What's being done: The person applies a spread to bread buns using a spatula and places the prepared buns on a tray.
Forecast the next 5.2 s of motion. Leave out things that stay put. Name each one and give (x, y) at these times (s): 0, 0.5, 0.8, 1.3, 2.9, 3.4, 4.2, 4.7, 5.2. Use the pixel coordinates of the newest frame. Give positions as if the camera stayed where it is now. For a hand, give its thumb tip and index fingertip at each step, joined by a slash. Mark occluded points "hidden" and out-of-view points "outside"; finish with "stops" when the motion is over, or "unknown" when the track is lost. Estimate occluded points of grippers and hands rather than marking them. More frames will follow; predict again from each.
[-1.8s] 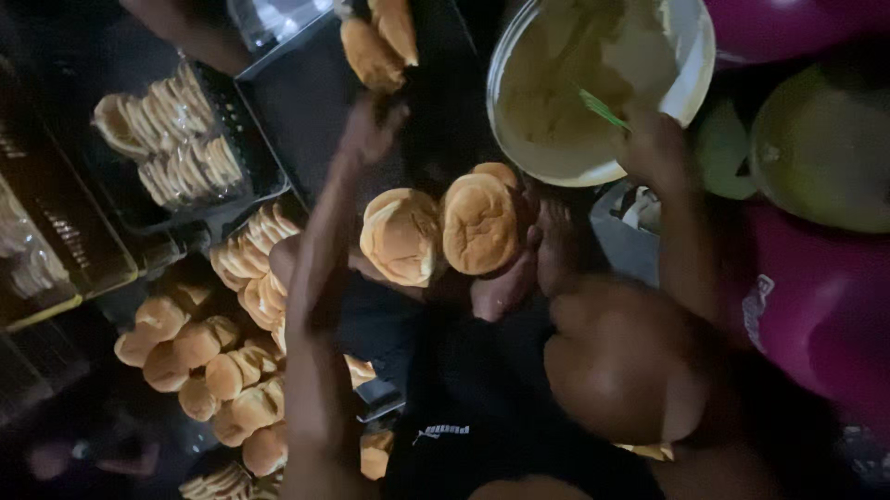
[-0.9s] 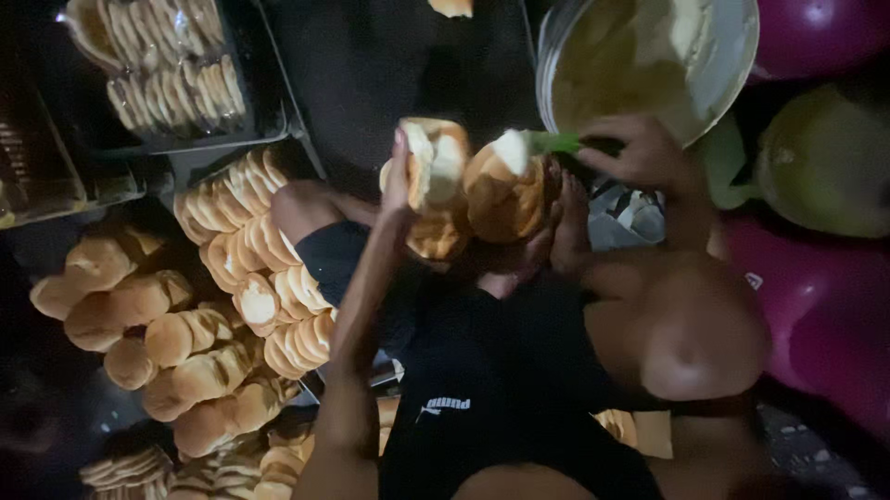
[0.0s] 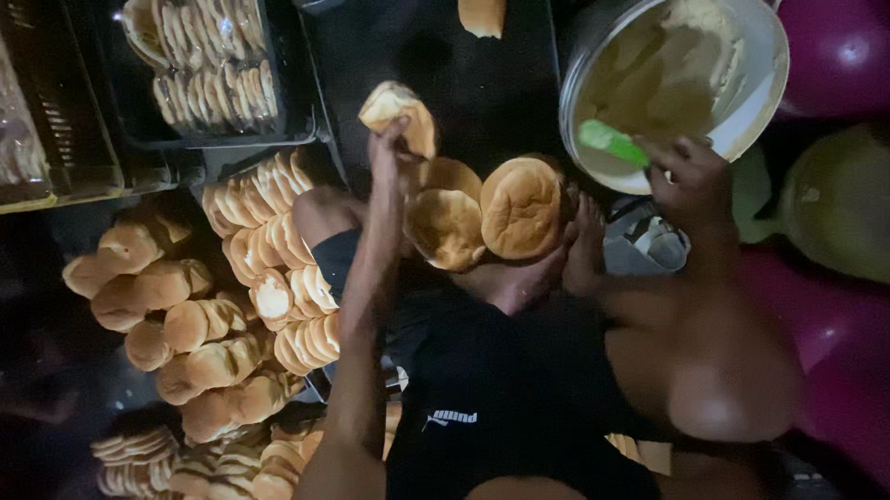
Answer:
green spatula: (615, 143) (670, 158) hidden hidden (627, 167) (602, 172) (559, 179) (511, 183) (625, 162)
golden bread bun: (399, 118) (430, 77) (432, 24) (432, 24) hidden hidden hidden hidden hidden
golden bread bun: (521, 208) (521, 208) (521, 208) (513, 219) (428, 124) (444, 22) (444, 22) hidden hidden
golden bread bun: hidden hidden hidden hidden (514, 215) (529, 225) (495, 211) (456, 180) (408, 106)
left hand: (404, 122)/(406, 108) (467, 105)/(446, 77) (526, 183)/(513, 135) (510, 277)/(509, 242) (446, 82)/(427, 72) (532, 239)/(526, 190) (463, 161)/(510, 172) (459, 180)/(480, 164) (422, 114)/(413, 92)
right hand: (643, 171)/(629, 147) (682, 178)/(688, 158) (634, 144)/(634, 130) (652, 172)/(650, 160) (650, 192)/(654, 169) (624, 149)/(628, 134) (584, 196)/(581, 173) (546, 189)/(529, 161) (651, 187)/(647, 159)

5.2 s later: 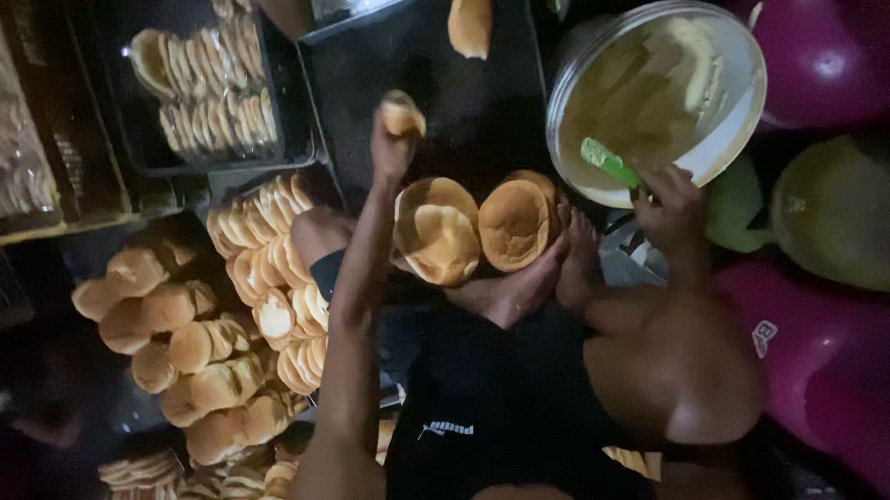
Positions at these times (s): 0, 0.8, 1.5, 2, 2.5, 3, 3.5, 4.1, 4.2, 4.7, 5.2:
green spatula: (610, 164) (595, 169) (584, 173) (483, 191) (562, 154) (640, 154) (619, 164) (597, 176) (571, 187) (476, 206) (550, 169)
golden bread bun: (400, 117) (433, 49) (433, 49) hidden hidden hidden hidden hidden hidden hidden hidden
golden bread bun: (442, 243) (436, 239) (450, 212) (445, 188) (417, 146) (428, 131) (422, 43) (422, 43) hidden hidden hidden
golden bread bun: hidden hidden hidden hidden (439, 224) (439, 224) (436, 221) (424, 206) (447, 207) (438, 208) (405, 157)
left hand: (415, 126)/(406, 105) (452, 230)/(422, 185) (447, 208)/(474, 196) (444, 170)/(465, 170) (412, 151)/(422, 140) (435, 111)/(423, 93) (453, 213)/(432, 172) (446, 224)/(430, 194) (455, 212)/(453, 195) (422, 178)/(448, 173) (402, 161)/(409, 152)
right hand: (637, 187)/(631, 160) (602, 143)/(603, 127) (615, 193)/(609, 174) (530, 193)/(507, 172) (595, 176)/(588, 157) (649, 171)/(656, 151) (606, 139)/(609, 131) (624, 193)/(619, 178) (602, 199)/(596, 179) (515, 196)/(491, 183) (587, 194)/(567, 169)

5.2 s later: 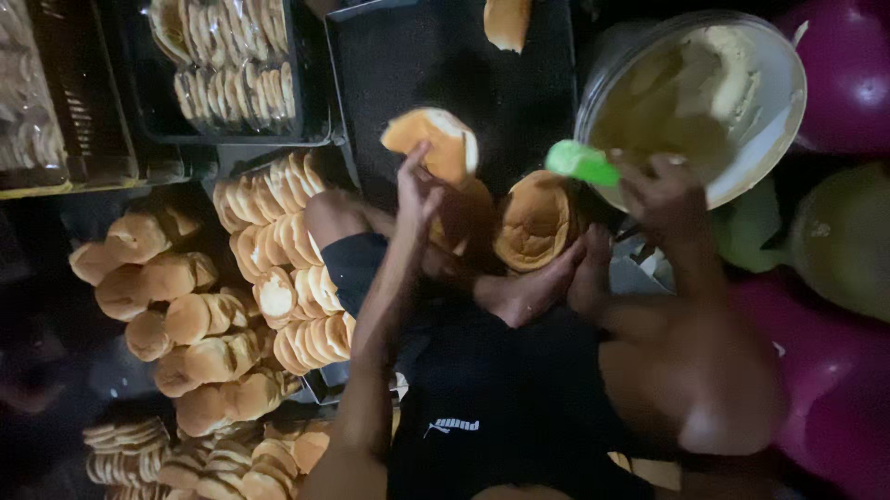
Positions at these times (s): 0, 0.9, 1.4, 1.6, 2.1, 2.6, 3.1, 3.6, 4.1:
green spatula: (584, 164) (651, 129) (637, 158) (632, 169) (538, 174) (513, 179) (526, 183) (603, 165) (643, 169)
golden bread bun: (434, 142) (469, 31) (469, 31) (469, 31) (469, 31) hidden hidden hidden hidden
golden bread bun: (462, 215) (462, 215) (462, 217) (466, 222) (518, 198) (488, 211) (469, 178) (395, 115) (445, 112)
left hand: (427, 146)/(434, 137) (478, 159)/(476, 135) (466, 227)/(454, 189) (462, 221)/(453, 196) (506, 201)/(517, 187) (449, 181)/(490, 164) (471, 185)/(491, 172) (412, 130)/(409, 121) (452, 142)/(441, 123)
right hand: (620, 192)/(603, 164) (658, 147)/(661, 133) (628, 163)/(626, 159) (653, 180)/(647, 174) (564, 189)/(565, 186) (554, 185)/(541, 163) (569, 192)/(547, 165) (640, 189)/(632, 160) (668, 201)/(668, 178)

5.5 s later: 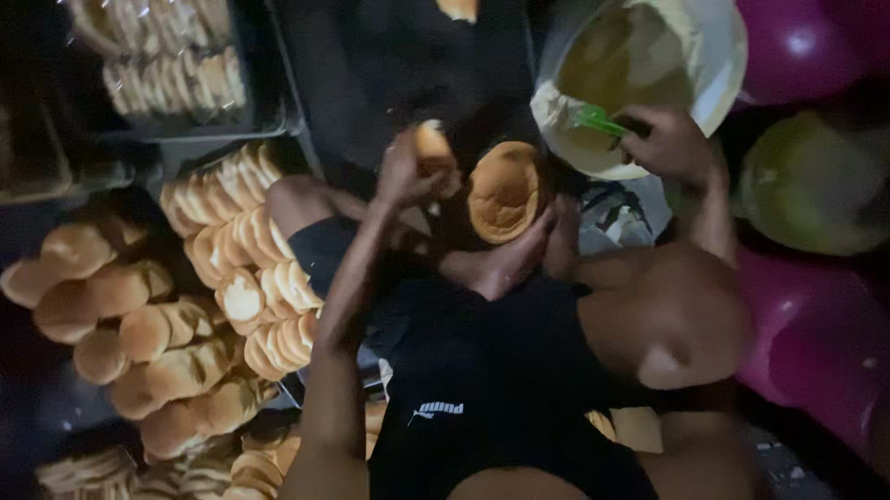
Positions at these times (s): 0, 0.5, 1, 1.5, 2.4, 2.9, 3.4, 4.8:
green spatula: (591, 119) (552, 108) (507, 116) (482, 151) (547, 131) (615, 173) (621, 127) (465, 169)
golden bread bun: (432, 156) (410, 138) (405, 158) (431, 163) (370, 117) (412, 110) (430, 26) (430, 26)
golden bread bun: hidden hidden (450, 153) (450, 153) (450, 153) (450, 153) (450, 153) (423, 161)
left hand: (441, 173)/(416, 123) (396, 120)/(409, 103) (410, 139)/(404, 125) (414, 135)/(445, 126) (375, 129)/(381, 115) (427, 112)/(421, 96) (432, 132)/(402, 94) (404, 140)/(430, 134)
right hand: (621, 137)/(611, 124) (582, 125)/(574, 107) (540, 132)/(538, 112) (514, 151)/(497, 129) (586, 148)/(577, 123) (624, 193)/(627, 175) (623, 150)/(632, 141) (508, 162)/(485, 144)

